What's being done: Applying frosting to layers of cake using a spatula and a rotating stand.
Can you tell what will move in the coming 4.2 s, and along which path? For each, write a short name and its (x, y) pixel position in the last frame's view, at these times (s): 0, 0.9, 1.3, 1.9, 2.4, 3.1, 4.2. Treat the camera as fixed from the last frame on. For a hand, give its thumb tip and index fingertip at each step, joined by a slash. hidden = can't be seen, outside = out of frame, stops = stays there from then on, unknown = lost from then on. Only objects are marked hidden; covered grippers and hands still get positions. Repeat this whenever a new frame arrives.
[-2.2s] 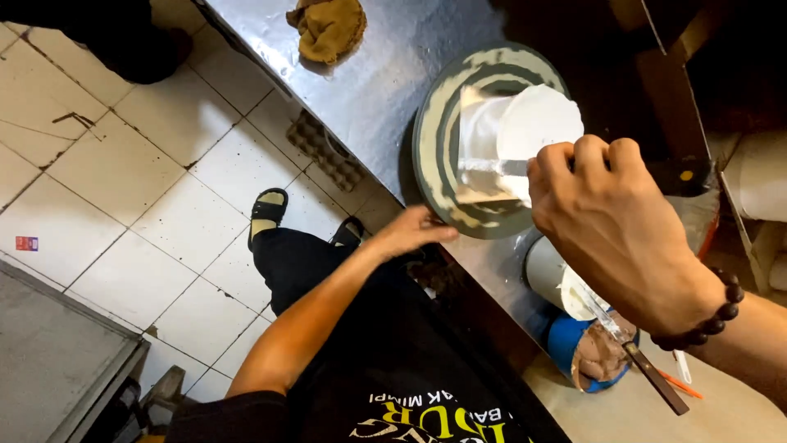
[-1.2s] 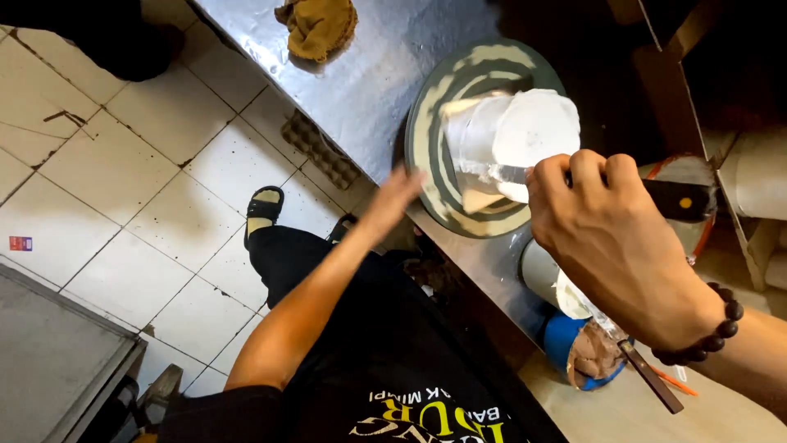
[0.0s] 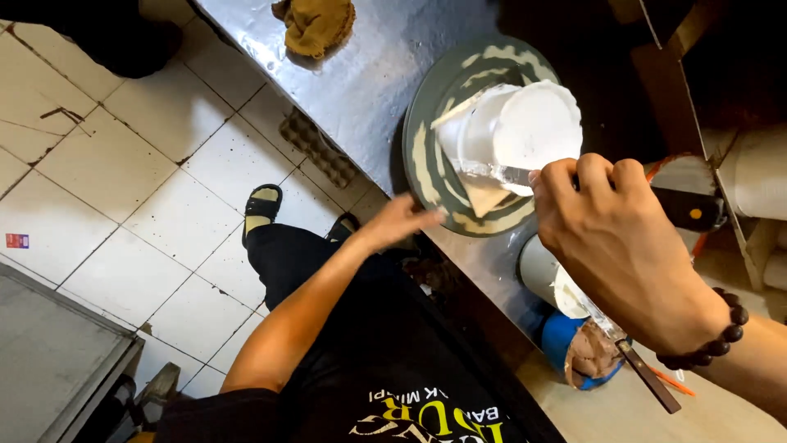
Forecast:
round grey-green cake turntable: (484, 135) (486, 136) (488, 139) (484, 138) (481, 135) (475, 149) (483, 159)
white frosted cake on square foil board: (521, 134) (519, 137) (522, 136) (519, 138) (514, 141) (482, 145) (491, 149)
black-handled metal icing spatula: (583, 190) (582, 193) (583, 194) (579, 194) (585, 202) (558, 340) (506, 318)
left hand: (436, 211)/(437, 203) (396, 157)/(400, 134) (429, 197)/(431, 182) (415, 179)/(419, 164) (390, 167)/(397, 162) (377, 146)/(397, 167) (407, 122)/(409, 107)
right hand: (579, 184)/(578, 161) (582, 190)/(583, 175) (582, 189)/(582, 174) (583, 188)/(583, 176) (576, 204)/(586, 193) (539, 356)/(562, 340) (502, 343)/(497, 338)

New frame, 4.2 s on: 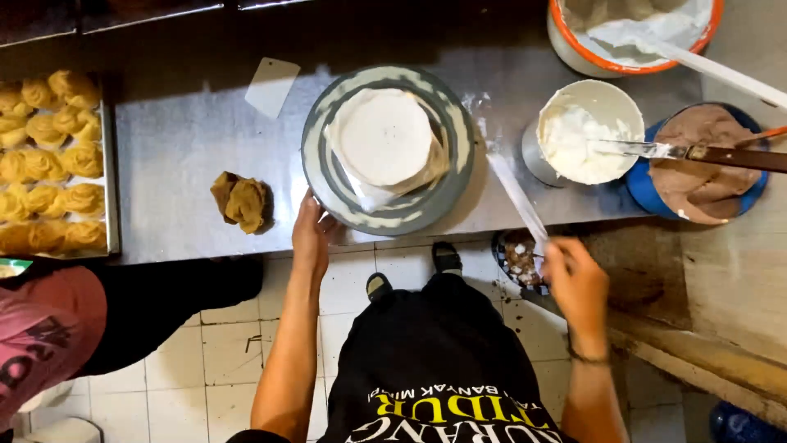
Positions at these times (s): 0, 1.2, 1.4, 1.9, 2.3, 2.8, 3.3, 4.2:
round grey-green cake turntable: (387, 150) (380, 149) (378, 150) (378, 148) (379, 150) (384, 151) (368, 150) (388, 152)
white frosted cake on square foil board: (384, 139) (379, 139) (380, 140) (380, 136) (382, 137) (385, 137) (366, 136) (392, 138)
black-handled metal icing spatula: (535, 228) (464, 233) (462, 235) (461, 238) (458, 243) (458, 250) (551, 249) (462, 170)
left hand: (310, 200)/(312, 184) (323, 220)/(333, 212) (318, 214)/(328, 205) (365, 227)/(371, 229) (383, 233)/(385, 233) (353, 223)/(349, 216) (347, 226)/(346, 220) (349, 222)/(348, 212)
right hand: (548, 251)/(547, 249) (472, 242)/(470, 235) (472, 247)/(469, 241) (469, 251)/(467, 243) (468, 255)/(466, 246) (472, 262)/(471, 254) (556, 282)/(550, 284) (477, 211)/(463, 179)

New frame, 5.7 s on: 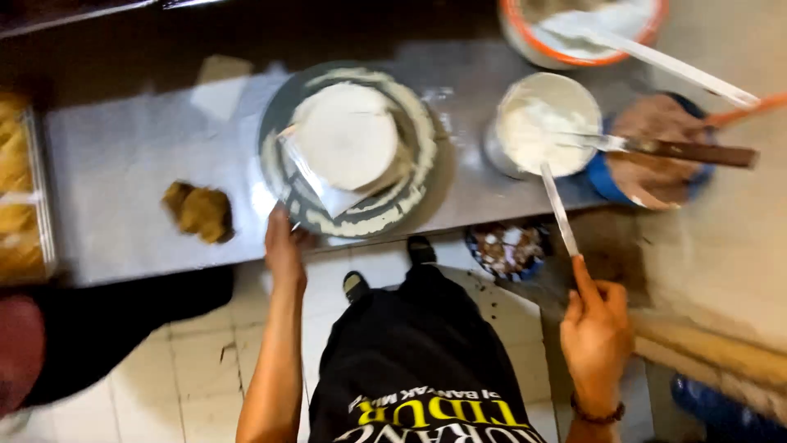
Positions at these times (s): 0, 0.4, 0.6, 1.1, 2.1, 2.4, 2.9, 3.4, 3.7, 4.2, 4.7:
round grey-green cake turntable: (349, 150) (346, 149) (348, 147) (345, 145) (345, 152) (351, 143) (349, 140) (346, 140) (347, 140) (338, 138) (356, 138)
white frosted cake on square foil board: (347, 139) (348, 138) (350, 136) (345, 135) (341, 139) (351, 133) (349, 130) (344, 130) (348, 131) (333, 130) (353, 126)
black-handled metal icing spatula: (573, 250) (435, 169) (423, 167) (398, 171) (583, 266) (485, 198) (419, 164) (401, 172) (431, 231) (551, 165) (546, 230)
left hand: (284, 217)/(296, 207) (294, 212)/(290, 200) (297, 214)/(295, 203) (301, 215)/(297, 207) (297, 220)/(303, 209) (290, 204)/(285, 195) (300, 208)/(295, 197) (300, 210)/(298, 200) (296, 217)/(302, 208) (304, 222)/(321, 212) (292, 200)/(299, 189)
right hand: (573, 300)/(572, 258) (452, 212)/(440, 178) (439, 210)/(424, 176) (414, 219)/(401, 182) (578, 321)/(585, 272) (493, 242)/(489, 207) (436, 207)/(422, 173) (415, 217)/(404, 181) (449, 246)/(440, 216) (537, 208)/(550, 178) (542, 276)/(548, 241)

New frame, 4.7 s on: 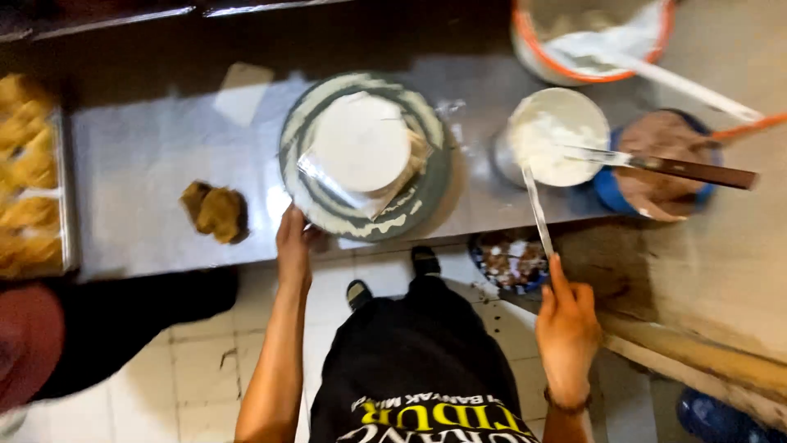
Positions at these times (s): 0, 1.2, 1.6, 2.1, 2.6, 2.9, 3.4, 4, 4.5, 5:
round grey-green cake turntable: (364, 156) (352, 157) (353, 157) (347, 158) (350, 155) stops
white frosted cake on square foil board: (362, 145) (351, 148) (350, 146) (342, 148) (350, 141) (350, 142) (348, 142) (350, 142) (355, 140) (346, 138)
black-handled metal icing spatula: (548, 249) (393, 242) (516, 245) (534, 254) (457, 189) (432, 177) (420, 179) (408, 180) (438, 216) (570, 241)
left hand: (300, 215)/(307, 205) (305, 223)/(304, 215) (292, 240)/(309, 231) (310, 225)/(303, 217) (298, 214)/(292, 204) (303, 219)/(299, 210) (306, 220)/(302, 211) (307, 220)/(303, 211) (310, 223)/(313, 214) (300, 223)/(320, 217)
right hand: (545, 294)/(550, 259) (425, 265)/(409, 235) (522, 257)/(525, 241) (531, 298)/(535, 259) (465, 231)/(459, 198) (440, 221)/(434, 185) (428, 221)/(422, 186) (422, 224)/(409, 187) (449, 246)/(443, 212) (569, 280)/(571, 244)

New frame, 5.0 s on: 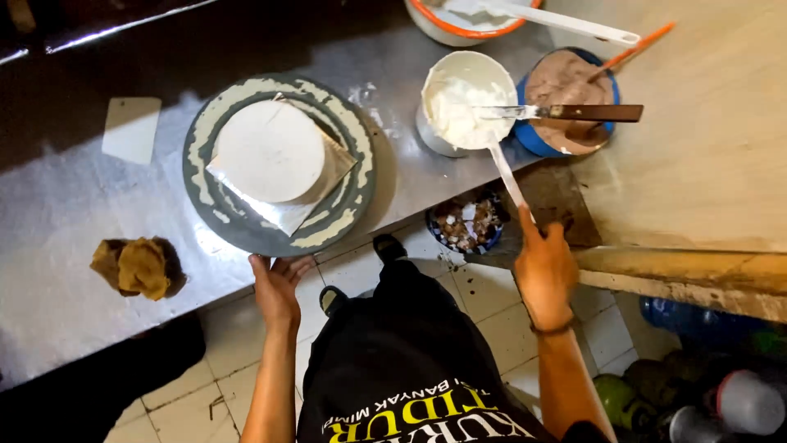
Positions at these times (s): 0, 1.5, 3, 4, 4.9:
round grey-green cake turntable: (279, 165) (284, 165) (296, 160) (283, 160) (275, 159)
white frosted cake on square foil board: (273, 154) (284, 154) (296, 148) (275, 148) (274, 152)
black-handled metal icing spatula: (520, 204) (332, 189) (410, 175) (401, 172) (401, 172)
crumpled mustard-brown cloth: (138, 267) (138, 267) (247, 272) (398, 246) (342, 201)
left hand: (249, 253)/(271, 239) (257, 247)/(251, 236) (273, 290)/(274, 282) (282, 244)/(280, 243) (238, 218)/(244, 227)
right hand: (528, 242)/(522, 208) (360, 231)/(341, 198) (419, 208)/(415, 180) (374, 220)/(372, 212) (341, 199)/(333, 178)

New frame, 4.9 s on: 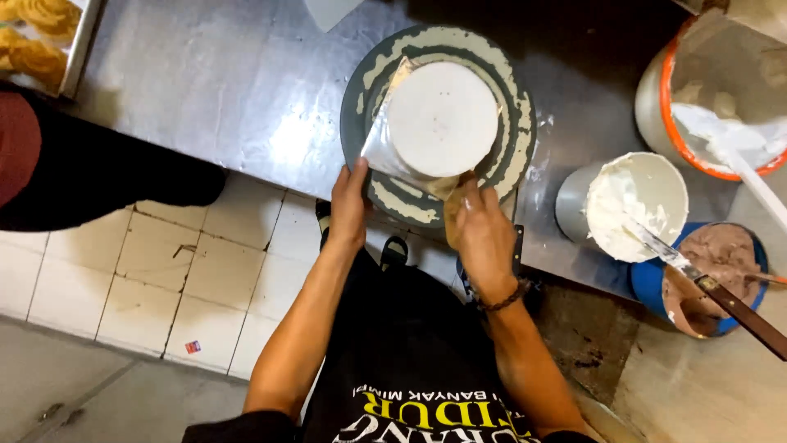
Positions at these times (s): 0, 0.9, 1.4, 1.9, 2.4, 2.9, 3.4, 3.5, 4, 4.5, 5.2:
white frosted cake on square foil board: (441, 121) (440, 125) (450, 118) (455, 121) (459, 116) (454, 113) (456, 116) (451, 113) (439, 119) (445, 113) (445, 113)
crumpled mustard-brown cloth: (459, 207) (423, 211) (470, 193) (438, 193) (465, 183) (440, 184) (420, 185) (435, 182) (436, 188) (309, 251) (268, 97)
left hand: (368, 154)/(353, 157) (401, 203)/(400, 214) (362, 156)/(362, 154) (405, 183)/(389, 176) (371, 150)/(364, 151) (390, 160)/(373, 160) (412, 199)/(408, 201) (397, 191)/(396, 192) (374, 171)/(372, 170) (293, 238)/(321, 225) (283, 100)/(216, 67)
right hand: (462, 206)/(468, 181) (431, 222)/(428, 191) (465, 204)/(475, 183) (432, 208)/(441, 182) (461, 203)/(461, 177) (432, 200)/(439, 172) (416, 206)/(415, 173) (437, 208)/(431, 178) (433, 213)/(431, 184) (312, 252)/(311, 232) (424, 239)/(415, 224)

